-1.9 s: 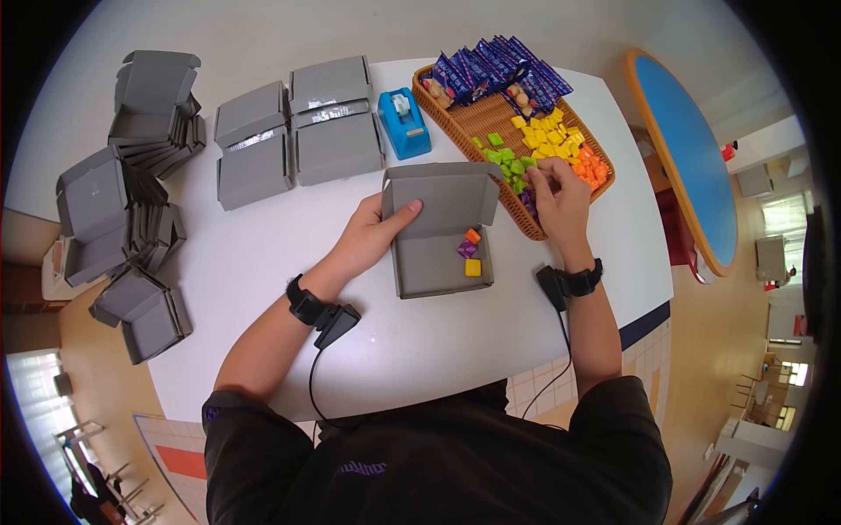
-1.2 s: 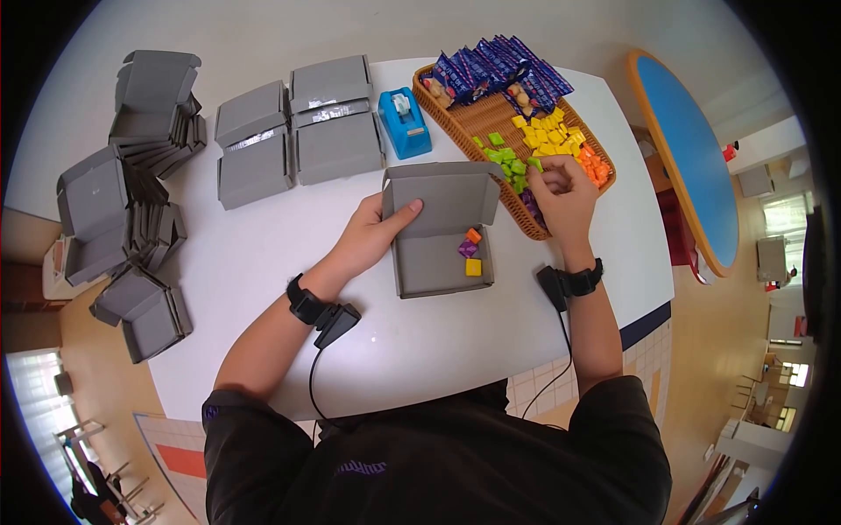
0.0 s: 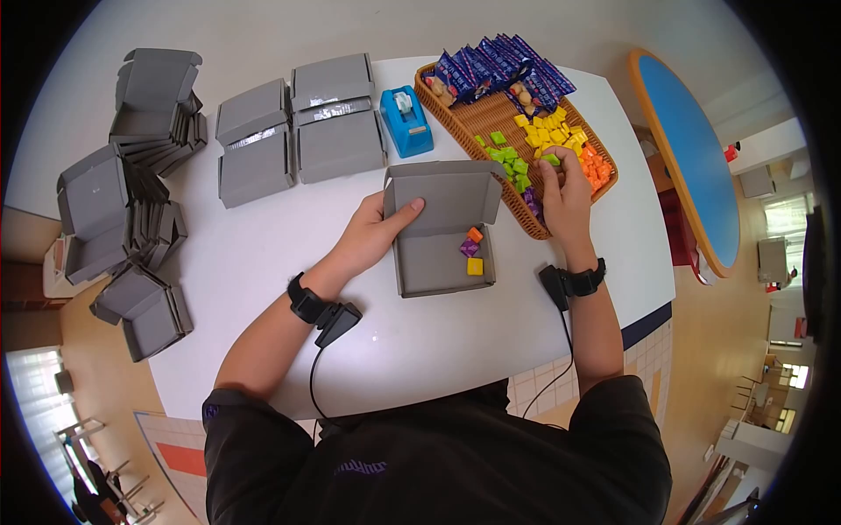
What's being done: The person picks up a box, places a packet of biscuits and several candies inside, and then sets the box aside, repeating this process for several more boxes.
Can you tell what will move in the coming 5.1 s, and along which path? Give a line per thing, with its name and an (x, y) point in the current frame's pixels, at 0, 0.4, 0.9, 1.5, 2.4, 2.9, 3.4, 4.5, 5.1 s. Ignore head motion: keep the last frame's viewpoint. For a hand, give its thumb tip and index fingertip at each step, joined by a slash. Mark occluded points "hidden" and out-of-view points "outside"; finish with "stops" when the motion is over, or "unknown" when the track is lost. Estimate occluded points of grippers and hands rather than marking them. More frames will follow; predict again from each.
green candy: (551, 160) (553, 161) (554, 158) (554, 159) (546, 156) (546, 149) (545, 154) (534, 161) (527, 163)
right hand: (545, 162)/(545, 155) (547, 161)/(548, 155) (546, 160)/(543, 153) (548, 161)/(544, 156) (552, 157)/(544, 145) (551, 158)/(544, 141) (541, 164)/(544, 144) (533, 173)/(535, 154) (526, 175)/(526, 153)

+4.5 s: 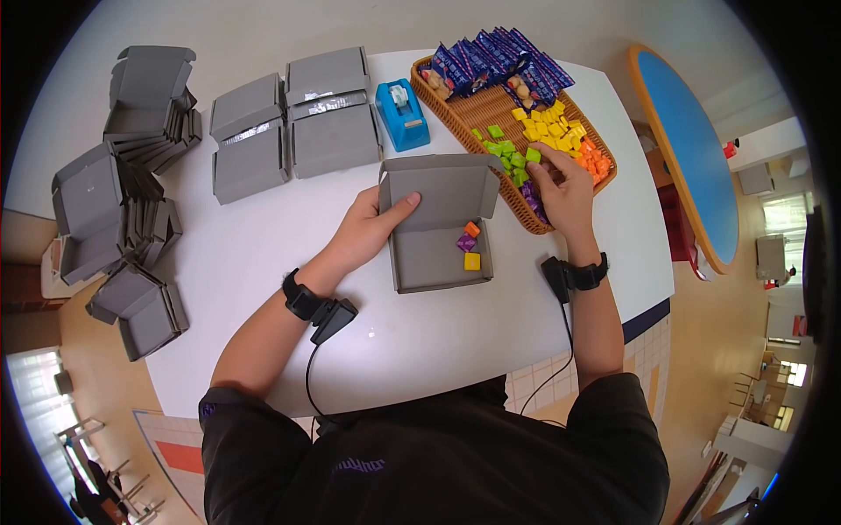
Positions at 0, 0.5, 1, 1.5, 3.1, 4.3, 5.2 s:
right hand: (532, 167)/(533, 148) (524, 169)/(524, 146) (521, 171)/(527, 152) (517, 177)/(527, 163) (514, 176)/(528, 166) (529, 159)/(533, 165) (526, 166)/(533, 167)

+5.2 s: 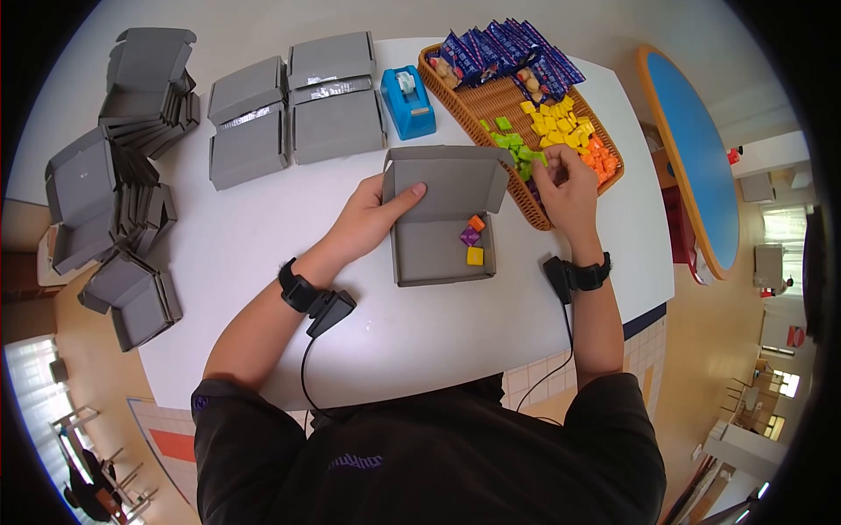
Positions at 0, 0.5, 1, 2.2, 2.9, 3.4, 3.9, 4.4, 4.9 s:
purple candy: (469, 236) (469, 236) (469, 236) (537, 180) (557, 186) (549, 203) hidden hidden hidden
orange candy: (477, 223) (477, 223) (477, 223) (477, 223) (477, 223) (477, 223) (477, 223) (491, 224) (584, 166)
right hand: (535, 161)/(542, 162) (529, 166)/(532, 156) (539, 165)/(536, 159) (538, 188)/(532, 175) (561, 190)/(558, 178) (553, 207)/(549, 197) (522, 215)/(524, 205) (488, 239)/(489, 226) (560, 163)/(573, 158)

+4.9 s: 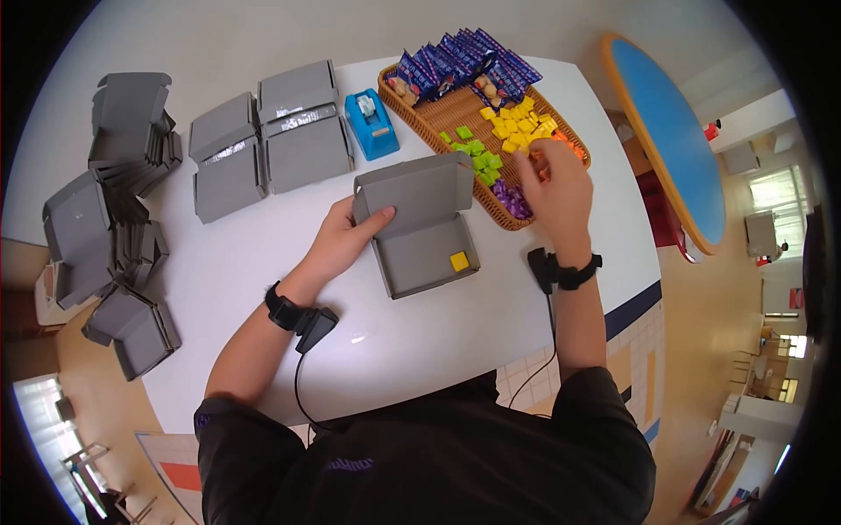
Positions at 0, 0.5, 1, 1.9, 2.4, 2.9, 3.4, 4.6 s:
gray cardboard box: (418, 224) (418, 226) (419, 227) (421, 226) (420, 225) (412, 233) (398, 225) (402, 226)
yellow candy: (459, 261) (459, 261) (457, 261) (530, 135) hidden hidden hidden hidden
left hand: (391, 209)/(397, 201) (391, 210)/(398, 200) (393, 211)/(401, 200) (392, 211)/(399, 198) (389, 219)/(396, 205) (374, 224)/(392, 203) (365, 220)/(378, 189) (372, 187)/(387, 178)
right hand: (518, 163)/(531, 156) (544, 151)/(554, 145) (462, 271)/(455, 257) (542, 147)/(536, 133) (531, 151)/(522, 145) (474, 204)/(480, 197) (443, 229)/(468, 224) (434, 219)/(451, 214)

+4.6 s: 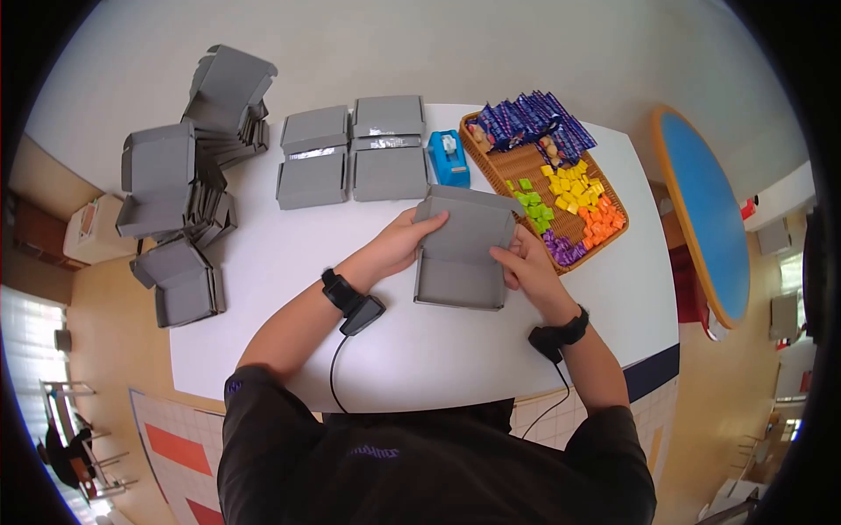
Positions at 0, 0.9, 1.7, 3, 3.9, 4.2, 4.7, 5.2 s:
gray cardboard box: (464, 251) (439, 271) (166, 287) (168, 280) stops
gray cardboard box: (315, 129) (315, 129) (315, 129) (318, 127) (462, 268) (439, 270) (436, 269) (456, 261)
left hand: (446, 212)/(458, 209) (409, 334)/(426, 325) (179, 342)/(183, 326) (323, 155)/(334, 103) (460, 305)/(486, 246) (448, 298)/(470, 258) (447, 295)/(450, 273) (448, 237)/(441, 225)
right hand: (492, 251)/(506, 249) (492, 296)/(476, 252) (505, 341)/(467, 293) (484, 298)/(475, 276) (487, 259)/(479, 247) (484, 268)/(476, 250) (483, 287)/(470, 243) (482, 286)/(477, 246)

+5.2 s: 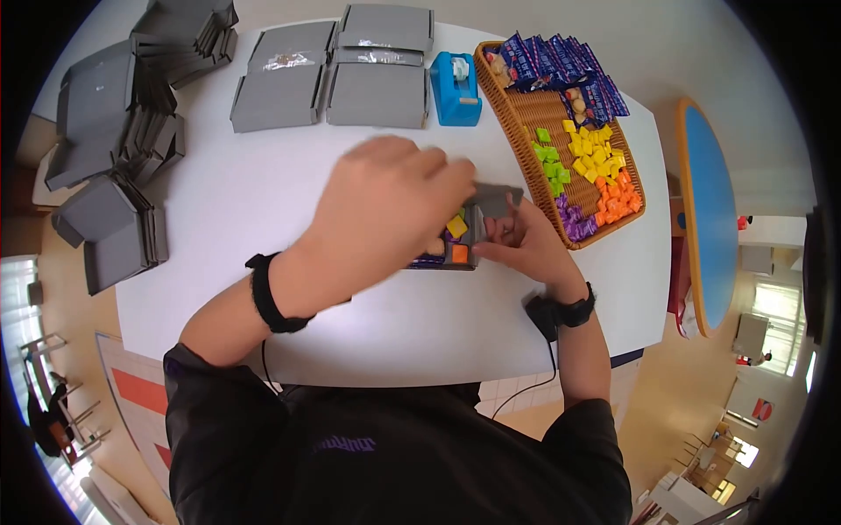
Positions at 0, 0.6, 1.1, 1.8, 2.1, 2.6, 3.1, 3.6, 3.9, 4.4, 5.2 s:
left hand: (452, 191)/(445, 173) (413, 161)/(407, 124) (415, 161)/(415, 127) (413, 162)/(415, 137) (417, 161)/(416, 136) (421, 160)/(419, 132) (421, 158)/(420, 133) (423, 157)/(421, 135) (420, 138)/(418, 129) (446, 190)/(452, 166) (438, 186)/(443, 167)
right hand: (478, 251)/(479, 201) (478, 249)/(497, 238) (481, 241)/(494, 237) (483, 242)/(493, 237) (481, 242)/(493, 236) (480, 241)/(493, 236) (479, 243)/(492, 238) (478, 245)/(488, 242) (478, 247)/(473, 229) (464, 256)/(469, 221) (464, 269)/(472, 233)

